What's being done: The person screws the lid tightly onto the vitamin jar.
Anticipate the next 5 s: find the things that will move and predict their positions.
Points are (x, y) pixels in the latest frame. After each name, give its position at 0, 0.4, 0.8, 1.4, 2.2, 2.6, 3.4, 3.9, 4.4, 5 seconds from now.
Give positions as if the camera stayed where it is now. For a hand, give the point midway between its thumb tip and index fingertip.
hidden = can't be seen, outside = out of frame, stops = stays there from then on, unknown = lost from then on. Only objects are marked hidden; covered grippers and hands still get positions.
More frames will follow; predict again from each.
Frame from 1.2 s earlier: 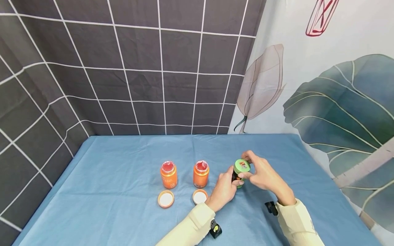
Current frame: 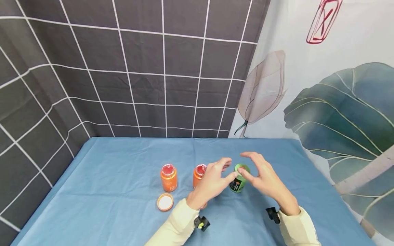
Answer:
gray jar lid: (199, 201) (199, 201) (199, 201) (199, 201) (213, 179) (205, 168) stops
left hand: (237, 168) (213, 166) (204, 173) (205, 175) (204, 176) (203, 175) (205, 179) stops
right hand: (242, 165) (224, 182) (209, 198) (199, 206) (212, 182) (204, 171) stops

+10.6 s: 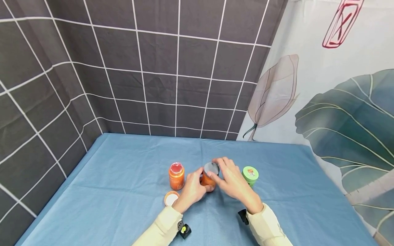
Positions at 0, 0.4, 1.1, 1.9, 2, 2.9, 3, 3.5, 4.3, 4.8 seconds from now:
orange jar lid: (172, 199) (172, 199) (172, 199) (172, 199) (172, 199) (172, 199) (172, 199) (172, 199) (178, 202) (183, 173)
left hand: (214, 179) (214, 179) (214, 180) (215, 180) (215, 180) (210, 181) (204, 181) (173, 175) (181, 177) (181, 178)
right hand: (212, 169) (213, 169) (211, 169) (210, 169) (210, 169) (210, 169) (209, 168) (182, 195) (180, 205) (185, 177)

